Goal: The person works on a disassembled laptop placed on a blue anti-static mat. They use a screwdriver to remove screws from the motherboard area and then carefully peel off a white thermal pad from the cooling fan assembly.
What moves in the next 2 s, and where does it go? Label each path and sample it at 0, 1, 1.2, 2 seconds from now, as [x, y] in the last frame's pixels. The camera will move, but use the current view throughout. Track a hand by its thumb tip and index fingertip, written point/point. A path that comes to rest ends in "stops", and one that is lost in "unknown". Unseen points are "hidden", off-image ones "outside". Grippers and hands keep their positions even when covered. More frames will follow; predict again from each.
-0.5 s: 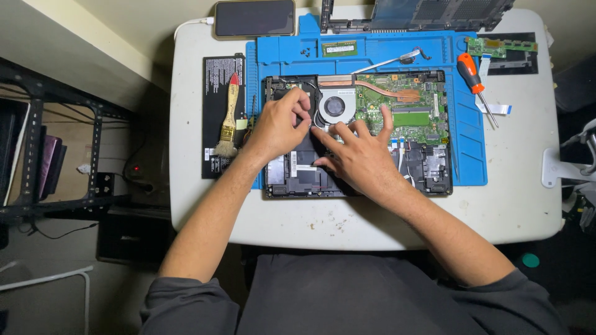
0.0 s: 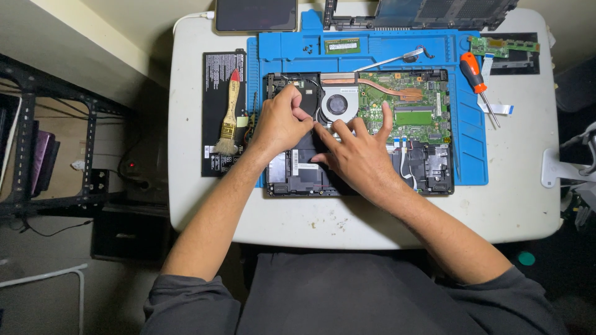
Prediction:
left hand: [306, 120]/[297, 108] [316, 115]/[315, 106] [318, 117]/[316, 106] [313, 120]/[320, 119]
right hand: [314, 156]/[318, 125] [322, 154]/[327, 126] [322, 153]/[326, 123] [335, 145]/[338, 118]

